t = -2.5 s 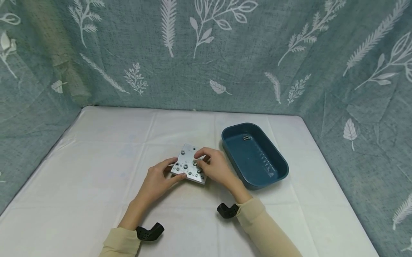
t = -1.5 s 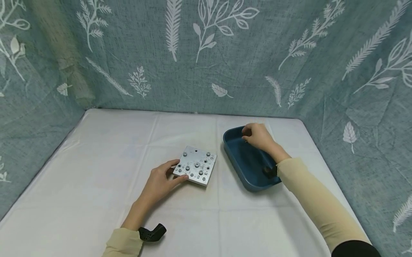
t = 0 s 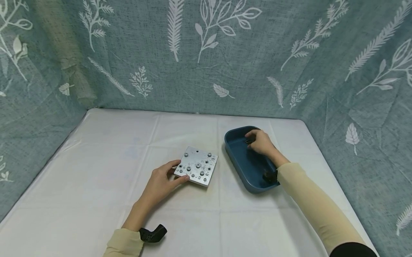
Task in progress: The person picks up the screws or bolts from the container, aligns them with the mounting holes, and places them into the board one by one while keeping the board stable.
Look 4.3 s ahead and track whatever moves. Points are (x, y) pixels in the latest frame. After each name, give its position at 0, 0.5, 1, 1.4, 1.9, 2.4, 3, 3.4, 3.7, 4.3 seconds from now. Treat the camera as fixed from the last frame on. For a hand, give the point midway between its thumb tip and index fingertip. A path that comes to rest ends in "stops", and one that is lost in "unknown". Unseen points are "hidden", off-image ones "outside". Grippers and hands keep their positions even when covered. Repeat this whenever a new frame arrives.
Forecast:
small silver bolt: hidden (244, 142) (240, 143) (238, 143) (236, 144) (236, 146) (235, 140) (235, 136) (228, 150) (196, 165)
right hand: (238, 141) (236, 141) (234, 142) (231, 142) (228, 144) (228, 145) (229, 138) (229, 134) (223, 148) (192, 162)

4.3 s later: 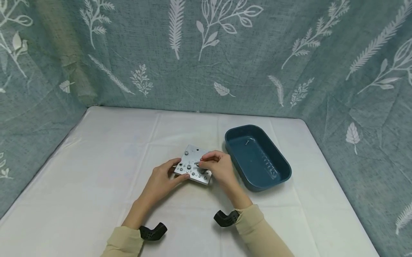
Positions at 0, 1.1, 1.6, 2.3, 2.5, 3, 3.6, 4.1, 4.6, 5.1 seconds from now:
small silver bolt: (197, 163) (183, 163) (182, 164) hidden hidden hidden hidden hidden (180, 165) (180, 165)
right hand: (193, 160) (177, 160) (176, 161) (174, 162) (174, 162) (171, 163) (172, 162) (172, 163) (218, 125) (240, 134)

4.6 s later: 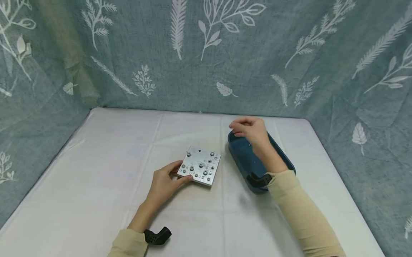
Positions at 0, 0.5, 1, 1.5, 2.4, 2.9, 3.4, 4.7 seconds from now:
small silver bolt: (251, 142) (251, 142) (251, 142) (248, 146) (246, 145) (246, 138) (227, 152) (212, 164)
right hand: (221, 125) (243, 134) (242, 140) (239, 145) (239, 143) (239, 136) (222, 150) (205, 161)

